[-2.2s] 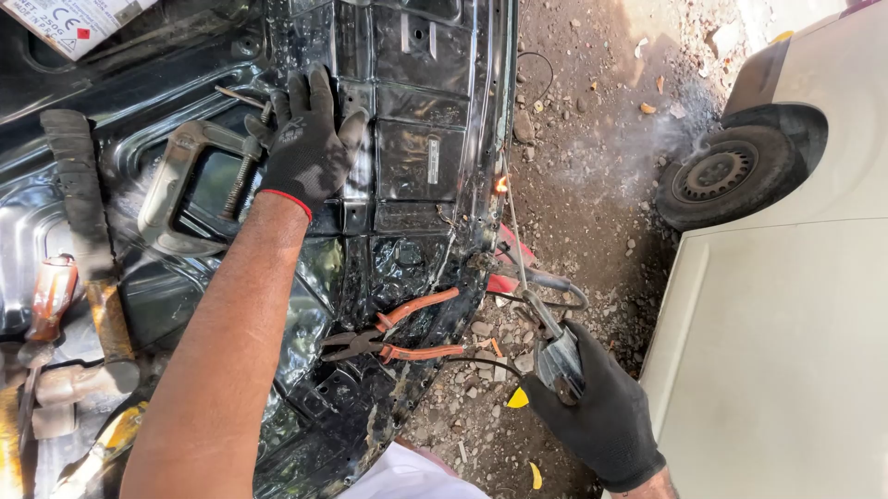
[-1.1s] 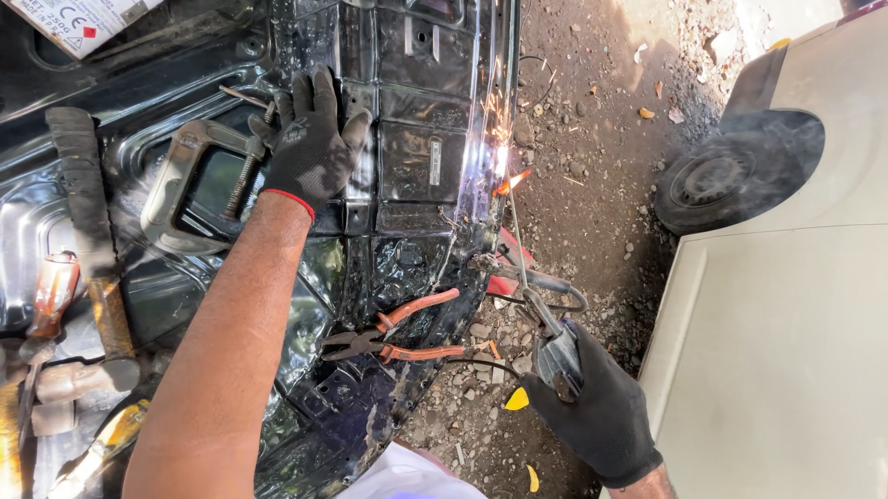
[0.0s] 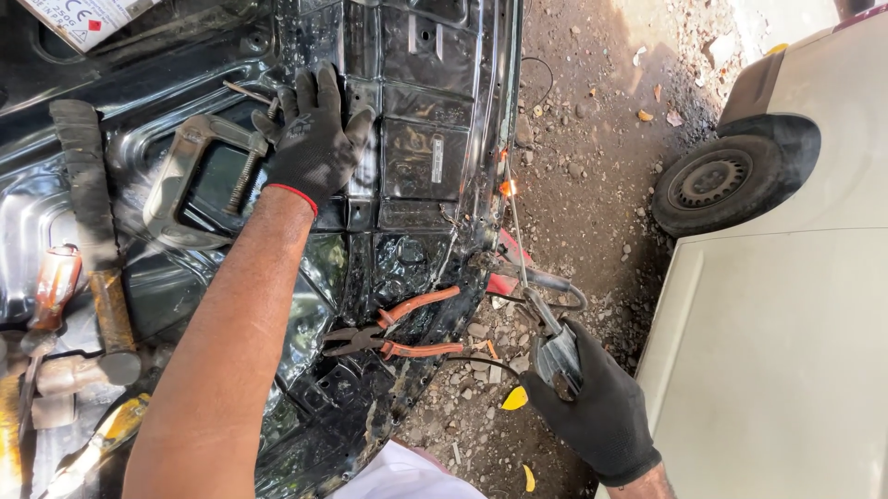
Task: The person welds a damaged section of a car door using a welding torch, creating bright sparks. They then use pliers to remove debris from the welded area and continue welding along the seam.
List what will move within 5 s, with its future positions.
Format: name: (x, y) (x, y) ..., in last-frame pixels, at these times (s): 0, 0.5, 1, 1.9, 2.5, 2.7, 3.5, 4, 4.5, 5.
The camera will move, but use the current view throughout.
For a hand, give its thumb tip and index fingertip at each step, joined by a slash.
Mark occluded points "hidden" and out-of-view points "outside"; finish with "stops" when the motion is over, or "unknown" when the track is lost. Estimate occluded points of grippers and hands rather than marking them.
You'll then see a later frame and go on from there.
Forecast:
welding electrode holder with rod: (556, 351) (556, 348) (599, 347) (552, 351) (555, 348) (555, 348) (557, 358) stops
right hand: (527, 379)/(569, 320) (527, 378)/(569, 318) (568, 371)/(577, 342) (524, 377)/(563, 326) (526, 372)/(562, 322) (526, 374)/(562, 324) stops

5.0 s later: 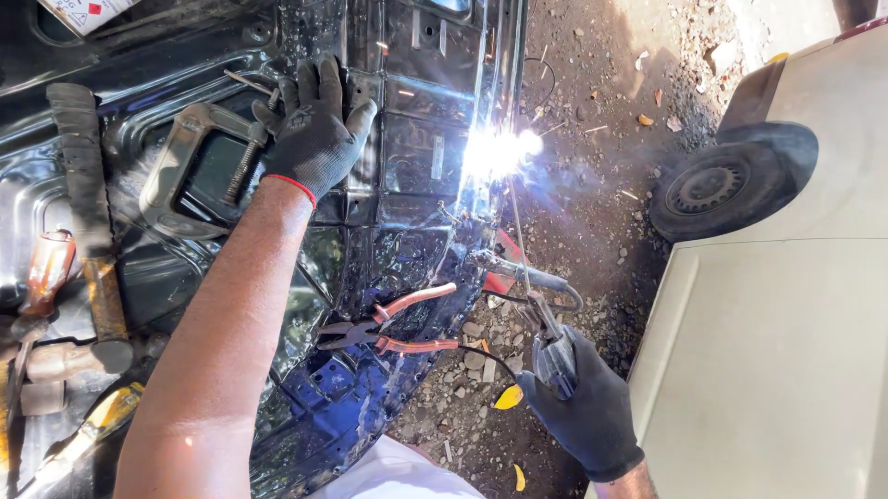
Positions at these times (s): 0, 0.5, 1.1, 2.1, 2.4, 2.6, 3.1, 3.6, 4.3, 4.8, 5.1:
right hand: (523, 377)/(560, 328) (526, 379)/(562, 329) (525, 375)/(560, 326) (531, 382)/(572, 331) stops

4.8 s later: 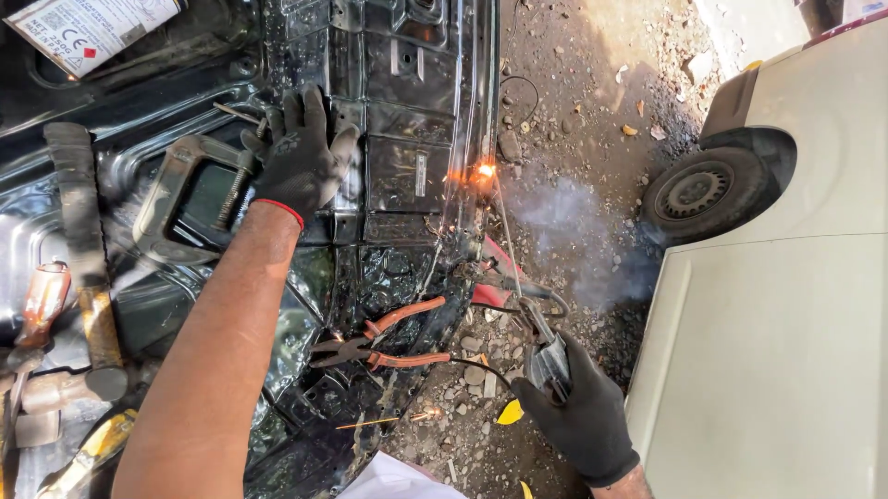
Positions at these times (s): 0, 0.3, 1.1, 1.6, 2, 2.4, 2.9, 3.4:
welding electrode holder with rod: (547, 358) (545, 358) (542, 358) (544, 358) (542, 355) (540, 360) (555, 380) (478, 431)
left hand: (356, 142)/(306, 86) (357, 133)/(310, 87) (357, 134)/(308, 89) (353, 146)/(307, 88) (352, 142)/(309, 87) (355, 131)/(308, 88) (347, 136)/(310, 89) outside/(447, 451)
right hand: (521, 385)/(558, 333) (519, 386)/(558, 332) (516, 384)/(553, 334) (518, 383)/(551, 333) (517, 385)/(552, 334) (514, 386)/(549, 333) (521, 401)/(565, 352) (493, 468)/(470, 428)

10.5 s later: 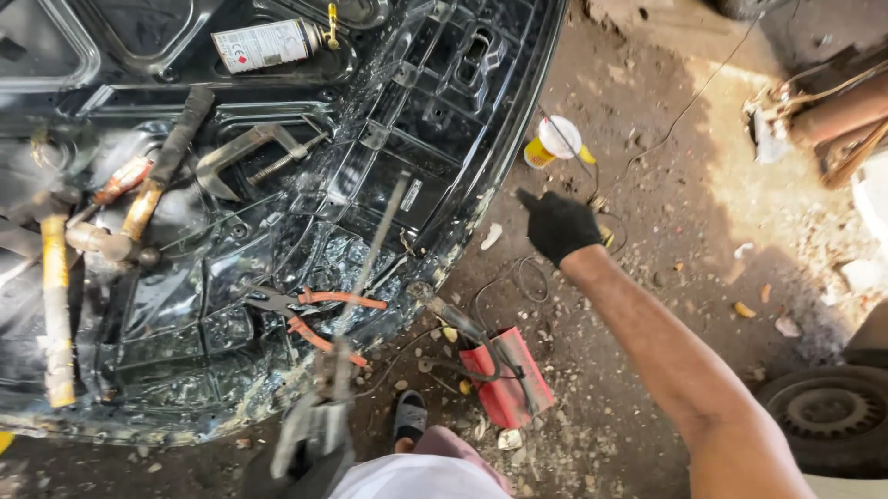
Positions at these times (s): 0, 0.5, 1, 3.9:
welding electrode holder with rod: hidden (367, 361) (324, 362) (308, 356)
short thin metal rod: hidden hidden (541, 297) (486, 217)
right hand: (540, 219)/(521, 201) (577, 381)/(573, 377) (556, 327)/(556, 303) (496, 236)/(491, 213)

